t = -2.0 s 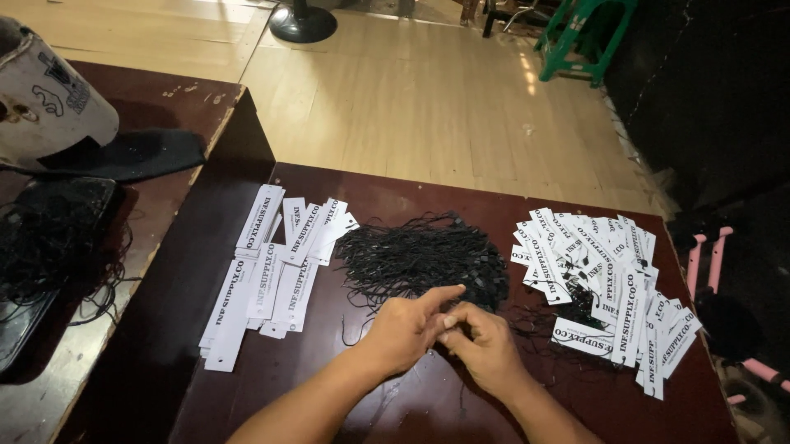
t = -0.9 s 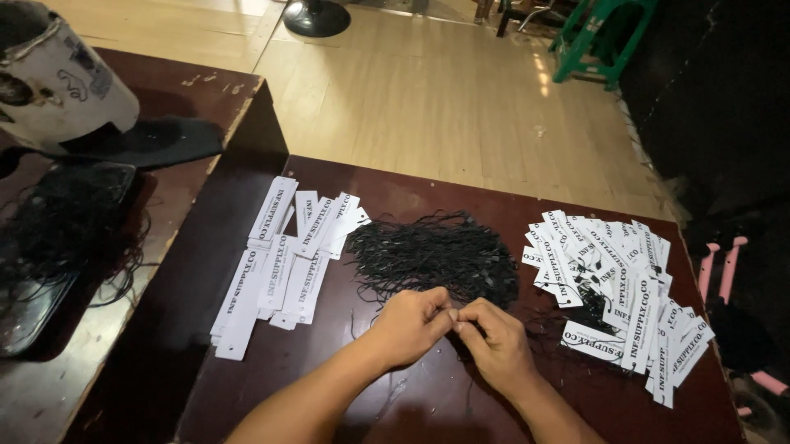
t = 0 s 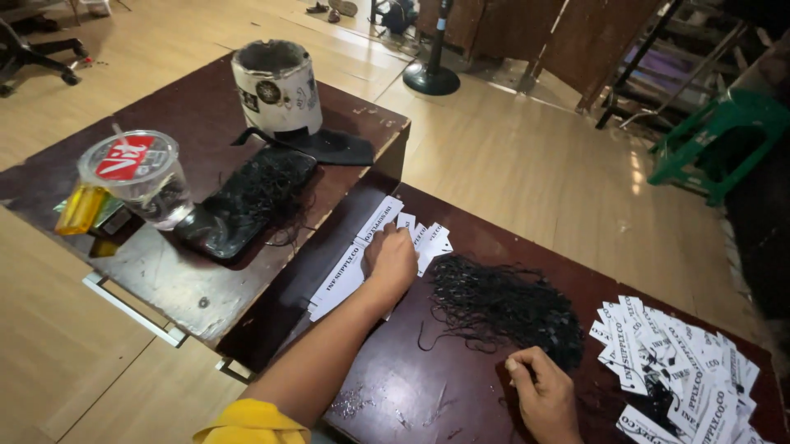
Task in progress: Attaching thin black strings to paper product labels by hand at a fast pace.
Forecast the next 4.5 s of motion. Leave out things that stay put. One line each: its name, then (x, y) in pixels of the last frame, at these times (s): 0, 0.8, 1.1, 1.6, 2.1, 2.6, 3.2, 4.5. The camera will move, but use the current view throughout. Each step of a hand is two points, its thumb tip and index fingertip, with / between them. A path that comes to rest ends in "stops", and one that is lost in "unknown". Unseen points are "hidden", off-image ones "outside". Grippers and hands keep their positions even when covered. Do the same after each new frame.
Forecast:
white printed paper label: (412, 261) (412, 289) (460, 362) (503, 329) (510, 366) (501, 371) (501, 365) (563, 322)
thin black string: (505, 385) (488, 380) (492, 387) (497, 398) (532, 397) (527, 400) (523, 397) (536, 368)
left hand: (415, 255)/(405, 243) (401, 287)/(410, 274) (453, 341)/(464, 335) (507, 304)/(507, 290) (528, 345)/(534, 348) (524, 350)/(520, 355) (522, 346)/(512, 359) (516, 363)/(524, 343)
right hand: (514, 362)/(511, 371) (499, 362)/(492, 365) (482, 373)/(480, 378) (510, 364)/(508, 363) (547, 350)/(543, 355) (536, 354)/(537, 362) (527, 359)/(532, 350) (563, 355)/(570, 357)

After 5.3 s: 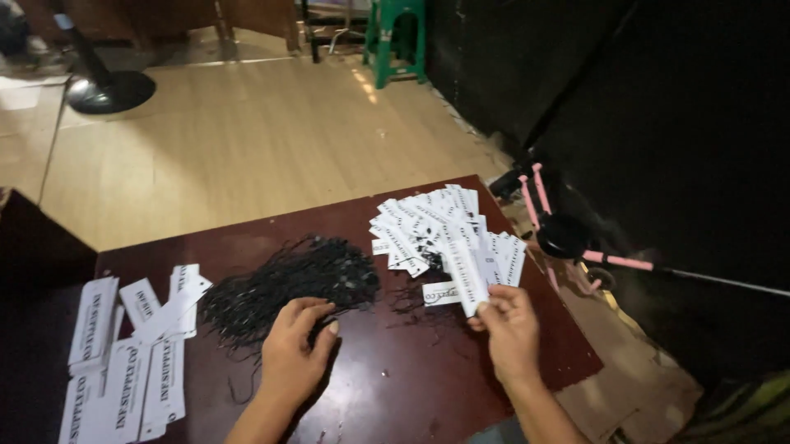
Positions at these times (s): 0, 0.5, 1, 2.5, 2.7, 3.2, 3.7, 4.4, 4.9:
white printed paper label: (465, 276) (509, 272) stops
thin black string: (442, 328) (475, 322) hidden hidden hidden hidden hidden hidden hidden
thin black string: hidden hidden (304, 309) (309, 324) (344, 332) (340, 319) (334, 322) (346, 357) (345, 342)
left hand: (332, 325)/(333, 309) (328, 322)/(331, 310) (296, 308)/(300, 291) (295, 304)/(299, 294) (344, 338)/(343, 324) (290, 303)/(288, 310) (277, 300)/(281, 297) (339, 329)/(345, 299) (343, 325)/(346, 298)
right hand: (481, 309)/(488, 295) (513, 305)/(516, 297) (435, 312)/(431, 309) (333, 333)/(335, 341) (343, 317)/(346, 322) (393, 273)/(394, 272) (380, 289)/(372, 289) (344, 340)/(340, 342) (349, 334)/(345, 339)

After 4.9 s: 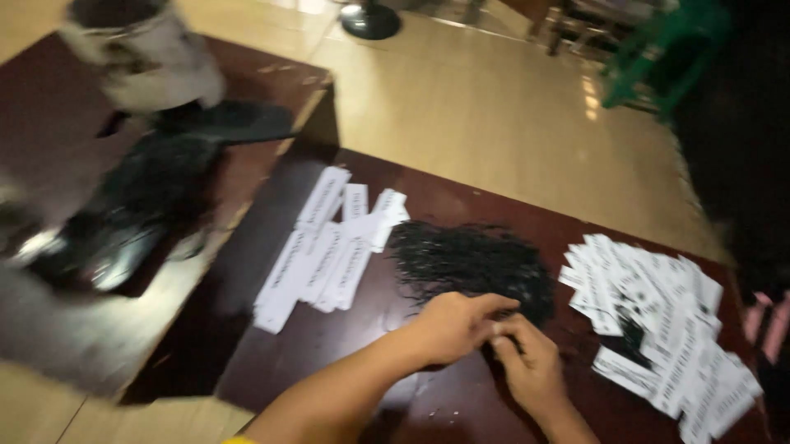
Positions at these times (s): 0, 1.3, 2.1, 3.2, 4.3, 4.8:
white printed paper label: (317, 261) (327, 236) (458, 248) (499, 305) (484, 345) (473, 357)
thin black string: (491, 342) (492, 357) (492, 361) (514, 356) (503, 358) (494, 354)
left hand: (500, 326)/(513, 303) (307, 253)/(314, 244) (455, 260)/(450, 256) (490, 311)/(499, 278) (505, 330)/(514, 324) (496, 324)/(493, 333)
right hand: (498, 337)/(491, 339) (494, 328)/(493, 337) (493, 328)/(488, 334) (526, 316)/(523, 322) (517, 322)/(514, 329) (506, 332)/(507, 344)

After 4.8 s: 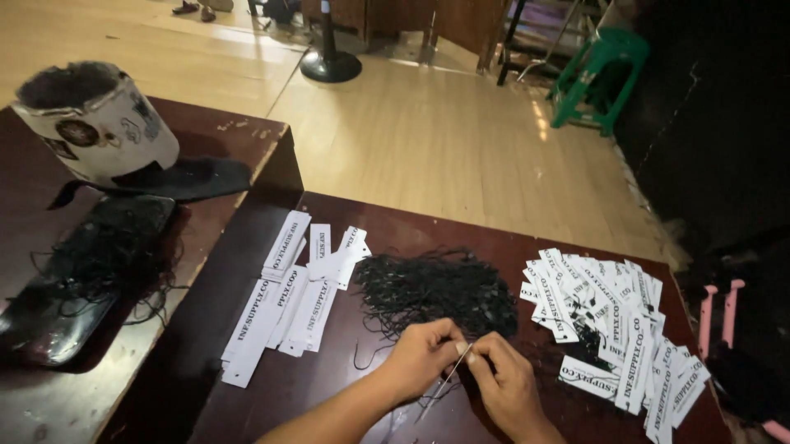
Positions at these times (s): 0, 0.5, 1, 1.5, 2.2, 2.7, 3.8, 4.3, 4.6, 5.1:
white printed paper label: (444, 382) (450, 384) (481, 344) (510, 311) (516, 297) (534, 300) (530, 294) (591, 355) (671, 388) (677, 394)
thin black string: (464, 376) (465, 368) (456, 350) (445, 342) (456, 344) (467, 344) (474, 347) (503, 370) (575, 412) (597, 419)
left hand: (463, 346)/(461, 355) (459, 344)/(455, 352) (433, 307)/(436, 320) (406, 283)/(399, 293) (424, 306)/(422, 317) (433, 321)/(423, 330) (439, 330)/(442, 332) stops
right hand: (472, 352)/(475, 364) (471, 353)/(472, 349) (478, 347)/(481, 358) (490, 339)/(487, 342) (503, 335)/(510, 323) (526, 324)/(528, 333) (523, 330)/(527, 320) (584, 391)/(596, 369) (650, 420)/(670, 400) (666, 431)/(674, 419)

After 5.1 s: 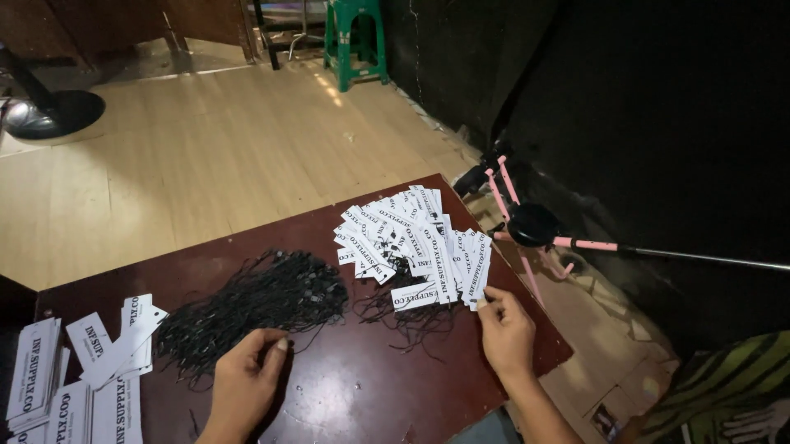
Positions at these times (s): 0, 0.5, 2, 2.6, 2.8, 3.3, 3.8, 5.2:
thin black string: hidden (302, 343) (313, 326) (311, 332) (313, 320) (317, 339) (310, 320) hidden
left hand: (281, 346)/(287, 344) (288, 345)/(292, 338) (285, 337)/(282, 324) (284, 339)/(281, 328) (288, 335)/(284, 326) (311, 364)/(310, 321) (215, 328)/(230, 330) (311, 356)/(316, 332)
right hand: (482, 303)/(485, 290) (394, 331)/(388, 319) (344, 309)/(337, 304) (337, 309)/(330, 307) (341, 303)/(333, 301) (331, 342)/(326, 340) (390, 281)/(385, 276) (313, 357)/(320, 366)

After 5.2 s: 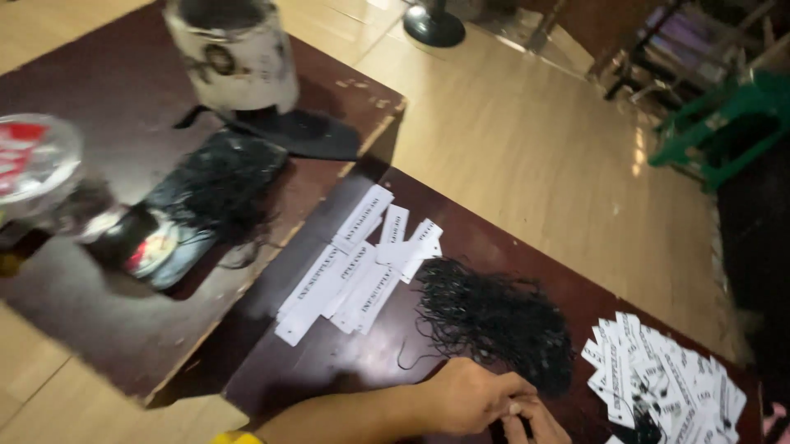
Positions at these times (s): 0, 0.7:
left hand: (512, 403)/(530, 389) (420, 319)/(419, 315)
right hand: (511, 404)/(507, 415) (475, 382)/(473, 389)

